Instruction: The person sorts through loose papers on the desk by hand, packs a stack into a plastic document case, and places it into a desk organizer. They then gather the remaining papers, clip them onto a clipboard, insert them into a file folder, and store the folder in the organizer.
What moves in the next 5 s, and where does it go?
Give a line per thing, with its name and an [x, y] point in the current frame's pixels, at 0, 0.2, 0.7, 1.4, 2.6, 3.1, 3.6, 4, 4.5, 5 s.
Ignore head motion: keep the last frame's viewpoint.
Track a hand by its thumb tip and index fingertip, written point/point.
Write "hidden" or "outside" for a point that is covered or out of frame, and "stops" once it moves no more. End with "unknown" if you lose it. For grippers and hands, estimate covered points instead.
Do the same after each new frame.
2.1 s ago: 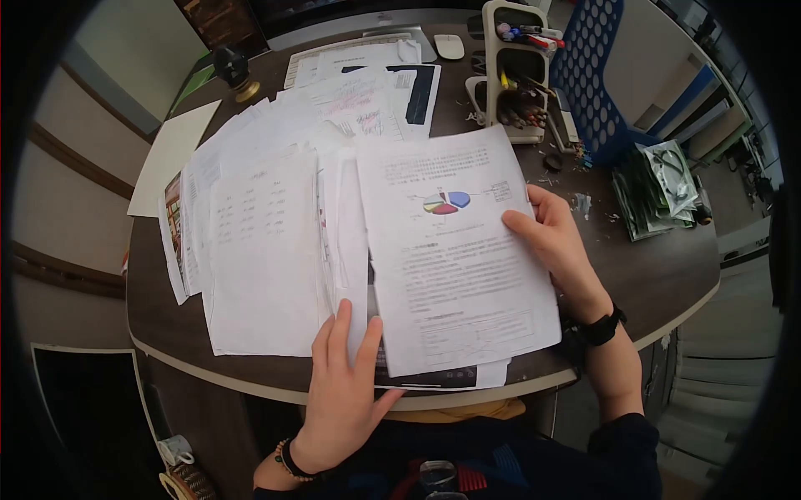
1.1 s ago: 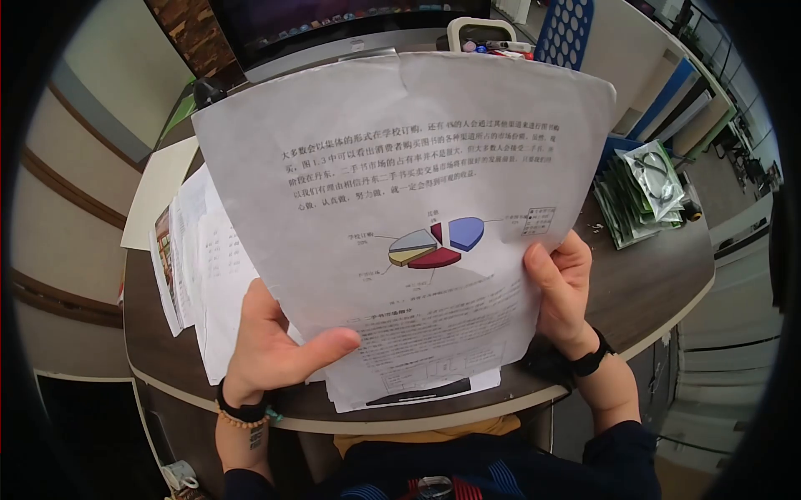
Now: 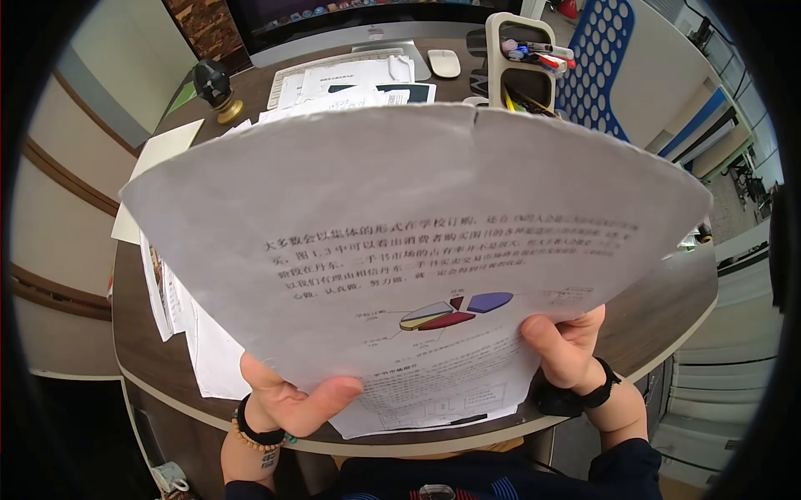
printed sheet with pie chart: [432, 295] [432, 293] [431, 295] [435, 300] [436, 290] [436, 289] [437, 290] [444, 284] [441, 298] [418, 317]
left hand: [352, 387]/[338, 343] [348, 382]/[335, 338] [353, 386]/[340, 343] [359, 393]/[345, 343] [365, 391]/[360, 361] unknown
right hand: [527, 326]/[518, 299] [530, 327]/[517, 304] [536, 338]/[516, 301] [538, 327]/[523, 298] [544, 336]/[522, 299] [543, 334]/[522, 297] [543, 334]/[522, 300] [530, 272]/[517, 253] [502, 278]/[489, 263] [497, 282]/[496, 236]

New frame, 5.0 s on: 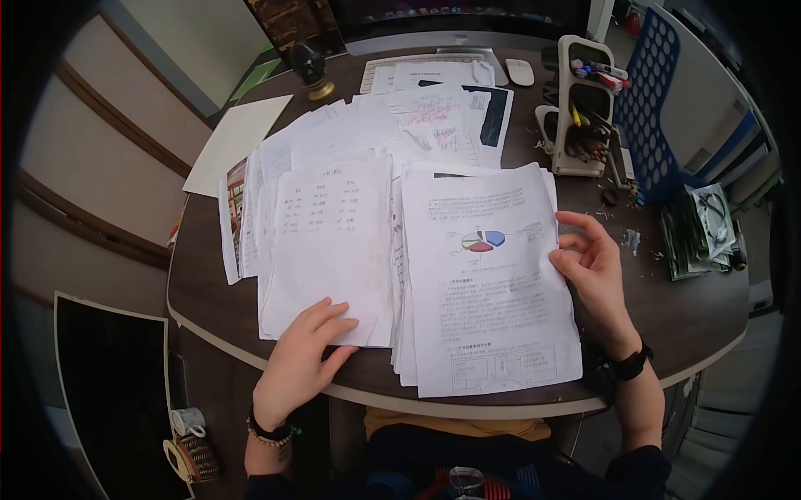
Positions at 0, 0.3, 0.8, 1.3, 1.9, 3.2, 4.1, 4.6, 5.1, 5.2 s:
handwritten sheet with three number columns: [329, 247] [328, 247] [318, 243] [493, 263] [497, 256] [496, 280] [498, 274] [505, 266] [511, 252] [512, 248]
left hand: [349, 352]/[352, 321] [338, 346]/[341, 325] [304, 314]/[299, 320] [508, 425]/[533, 393] [427, 263]/[421, 251] [395, 289]/[421, 268] [424, 303]/[426, 255] [400, 282]/[410, 282] [397, 281]/[400, 283] [396, 277]/[402, 275]
right hand: [556, 255]/[557, 218] [560, 253]/[560, 228] [556, 264]/[546, 256] [562, 267]/[545, 243] [591, 270]/[575, 241] [578, 283]/[565, 257] [584, 277]/[570, 257] [587, 276]/[576, 251] [591, 272]/[576, 250] [593, 269]/[578, 249]

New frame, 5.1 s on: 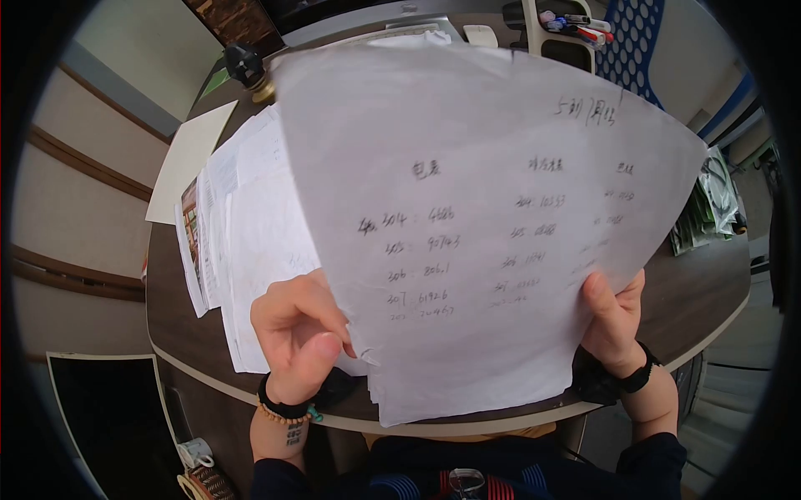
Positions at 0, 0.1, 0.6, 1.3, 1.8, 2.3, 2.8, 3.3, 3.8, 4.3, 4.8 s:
handwritten sheet with three number columns: [488, 256] [488, 251] [483, 251] [482, 250] [492, 240] [496, 234] [495, 236] [497, 235] [488, 223] [485, 199] [478, 206]
left hand: [330, 340]/[342, 330] [322, 341]/[341, 323] [378, 346]/[381, 317] [353, 327]/[363, 322] [409, 329]/[383, 304] [361, 307]/[363, 314] [377, 328]/[377, 325] [392, 325]/[375, 303] [388, 306]/[384, 300] [407, 331]/[396, 304] [371, 334]/[390, 320]
right hand: [591, 281]/[571, 252] [594, 277]/[573, 251] [589, 272]/[569, 244] [586, 278]/[568, 254] [590, 261]/[569, 242] [592, 254]/[573, 237] [593, 258]/[575, 241] [596, 256]/[575, 233] [593, 265]/[572, 241] [600, 249]/[575, 241] [595, 254]/[571, 249]

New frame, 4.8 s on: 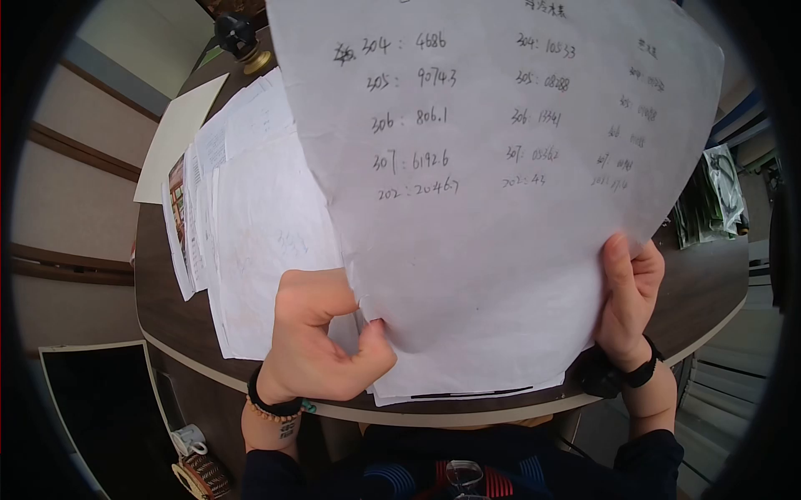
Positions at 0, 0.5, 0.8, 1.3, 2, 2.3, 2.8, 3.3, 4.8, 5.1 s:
handwritten sheet with three number columns: [494, 181] [514, 166] [524, 168] [463, 215] [451, 237] [458, 238] [466, 231] [462, 232] [468, 231] [468, 224]
left hand: [370, 324]/[391, 308] [429, 338]/[398, 308] [392, 315]/[378, 325] [357, 284]/[326, 237] [293, 288]/[311, 277] [290, 287]/[312, 274] [314, 283]/[313, 266] [290, 288]/[304, 270] [396, 327]/[378, 264] [398, 330]/[371, 246]
right hand: [616, 242]/[590, 234] [626, 233]/[599, 224] [627, 233]/[598, 218] [592, 260]/[570, 250] [587, 274]/[567, 266] [588, 276]/[568, 266] [595, 280]/[570, 259] [594, 280]/[572, 271] [592, 288]/[573, 273] [591, 286]/[572, 274]

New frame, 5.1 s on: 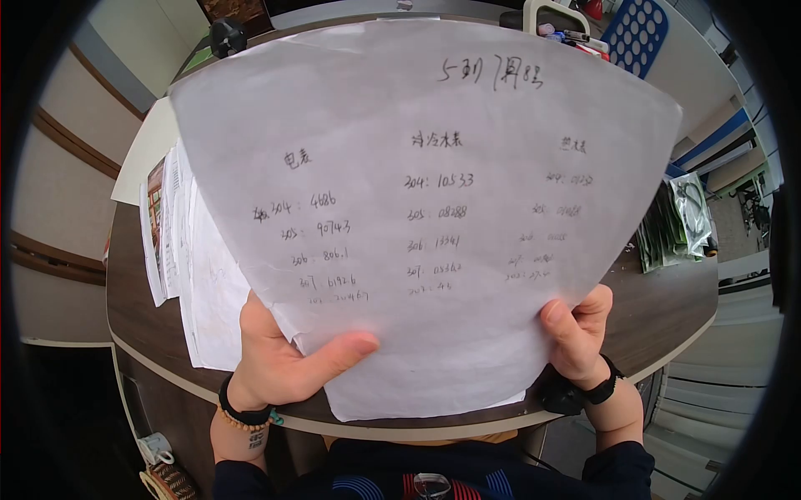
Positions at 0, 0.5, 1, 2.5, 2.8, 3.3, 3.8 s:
handwritten sheet with three number columns: [432, 250] [417, 237] [410, 248] [402, 254] [415, 256] [420, 254] [423, 256]
left hand: [365, 344]/[342, 266] [340, 341]/[330, 276] [335, 335]/[324, 272] [324, 345]/[292, 260] [304, 337]/[249, 250] [285, 337]/[234, 252] [281, 340]/[236, 259]
right hand: [547, 308]/[529, 297] [572, 299]/[547, 276] [566, 300]/[565, 279] [569, 310]/[542, 305] [564, 310]/[539, 297] [569, 324]/[538, 314] [566, 324]/[538, 317]

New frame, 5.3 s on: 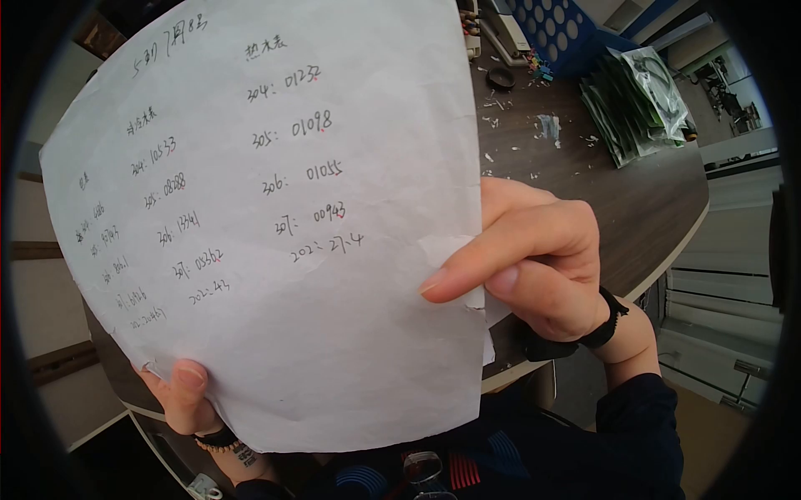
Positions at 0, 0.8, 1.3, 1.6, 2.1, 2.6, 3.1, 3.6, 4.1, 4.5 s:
handwritten sheet with three number columns: [269, 244] [269, 240] [266, 241] [264, 240] [264, 242] [264, 240] [318, 256] [316, 270] stops
left hand: [169, 360]/[139, 299] [188, 348]/[146, 281] [184, 345]/[149, 279] [178, 349]/[146, 285] [182, 335]/[153, 272] [176, 343]/[153, 284] [244, 281]/[245, 254] [218, 310]/[199, 308] [241, 403]/[212, 367] [203, 385]/[203, 377]
right hand: [495, 280]/[444, 292] [488, 275]/[436, 284] [485, 284]/[436, 279] [479, 290]/[434, 281] [465, 300]/[433, 290] [461, 298]/[429, 279] [451, 203]/[418, 202] outside unknown

